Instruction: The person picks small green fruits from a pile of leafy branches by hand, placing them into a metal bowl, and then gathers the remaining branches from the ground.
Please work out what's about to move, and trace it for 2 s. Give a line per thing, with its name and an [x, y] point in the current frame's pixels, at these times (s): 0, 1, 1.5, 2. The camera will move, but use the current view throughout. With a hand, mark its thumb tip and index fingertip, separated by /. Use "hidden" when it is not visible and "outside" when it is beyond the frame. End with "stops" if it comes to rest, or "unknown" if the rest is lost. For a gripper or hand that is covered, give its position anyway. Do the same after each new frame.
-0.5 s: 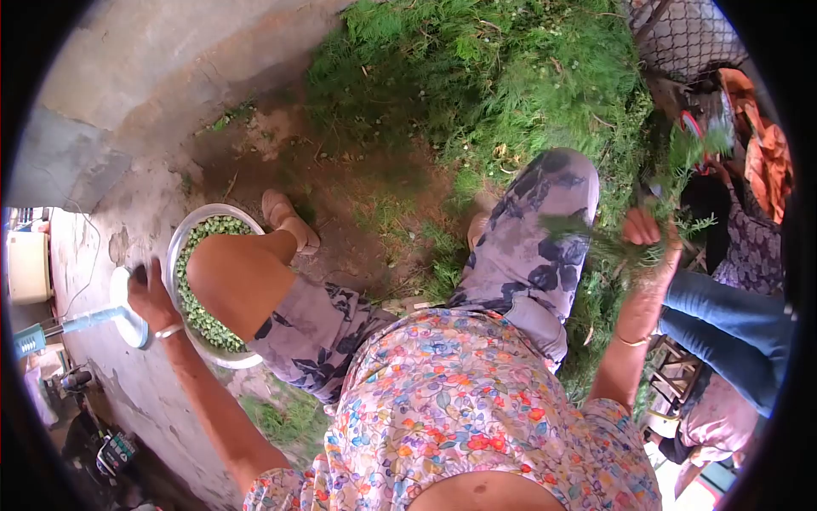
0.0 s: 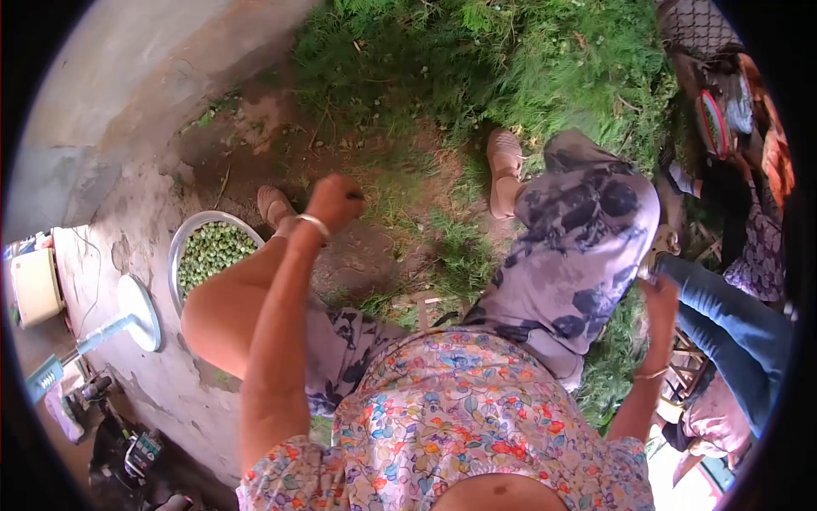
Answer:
left hand: [362, 206]/[359, 201] [393, 263]/[392, 255] [418, 222]/[415, 220] [428, 205]/[424, 209]
right hand: [643, 281]/[653, 277] [493, 102]/[499, 80] [507, 88]/[517, 76] [523, 89]/[528, 77]

